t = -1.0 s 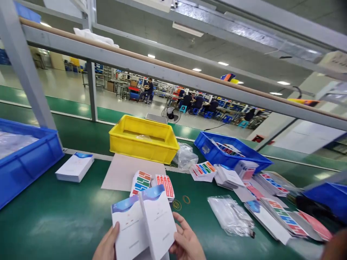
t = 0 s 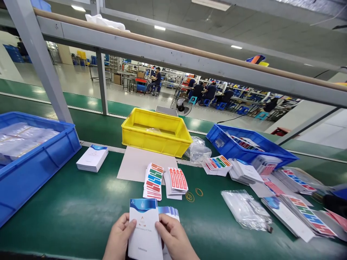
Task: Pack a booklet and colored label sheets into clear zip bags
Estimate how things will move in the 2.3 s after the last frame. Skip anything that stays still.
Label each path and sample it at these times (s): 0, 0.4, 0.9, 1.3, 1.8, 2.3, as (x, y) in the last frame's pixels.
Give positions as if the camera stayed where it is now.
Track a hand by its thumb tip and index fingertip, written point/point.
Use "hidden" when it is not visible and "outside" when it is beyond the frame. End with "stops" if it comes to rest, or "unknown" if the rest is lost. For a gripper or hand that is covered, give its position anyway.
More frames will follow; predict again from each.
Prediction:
left hand: (139, 218)/(140, 217) (133, 217)/(139, 215) (135, 217)/(139, 216) (133, 217)/(139, 216) (133, 217)/(143, 218) (135, 217)/(147, 218)
right hand: (153, 221)/(155, 234) (150, 223)/(151, 235) (151, 220)/(157, 233) (153, 220)/(158, 232) (154, 220)/(160, 230) (157, 217)/(164, 231)

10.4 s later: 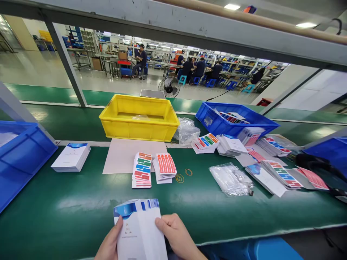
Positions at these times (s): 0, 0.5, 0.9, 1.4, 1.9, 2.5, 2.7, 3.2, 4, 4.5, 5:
left hand: (129, 221)/(140, 213) (127, 219)/(139, 212) (124, 217)/(136, 214) (127, 215)/(141, 213) (127, 217)/(139, 212) (124, 215)/(136, 216) (125, 216)/(138, 215) (125, 219)/(134, 217) (126, 217)/(135, 214) (125, 218)/(133, 213) (125, 218)/(134, 216)
right hand: (155, 217)/(164, 235) (158, 211)/(156, 223) (171, 205)/(171, 192) (153, 216)/(164, 231) (154, 214)/(155, 228) (167, 208)/(165, 201) (154, 219)/(155, 238) (152, 220)/(161, 237) (154, 216)/(149, 212) (164, 211)/(158, 209) (152, 220)/(161, 237)

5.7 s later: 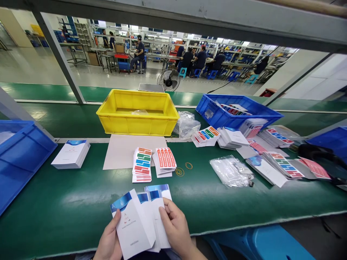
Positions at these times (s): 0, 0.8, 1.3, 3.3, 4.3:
stack of white and blue booklets: (137, 224) (135, 225) (137, 226) (138, 231) (139, 231)
right hand: (160, 204)/(154, 204) (152, 212)/(158, 228) (153, 208)/(151, 221) (151, 207)/(155, 228) (149, 214)/(152, 232)

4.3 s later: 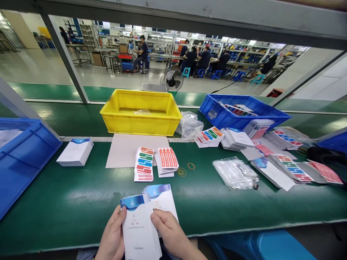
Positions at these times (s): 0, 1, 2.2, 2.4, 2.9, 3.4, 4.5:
left hand: (130, 207)/(131, 203) (129, 206)/(129, 205) (127, 207)/(127, 208) (123, 206)/(122, 206) (127, 207)/(127, 210) (127, 206)/(127, 209) (126, 207)/(125, 212)
right hand: (150, 212)/(153, 230) (154, 206)/(150, 213) (152, 209)/(153, 229) (162, 201)/(160, 214) (149, 211)/(143, 230) (151, 209)/(152, 231) (147, 212)/(157, 229)

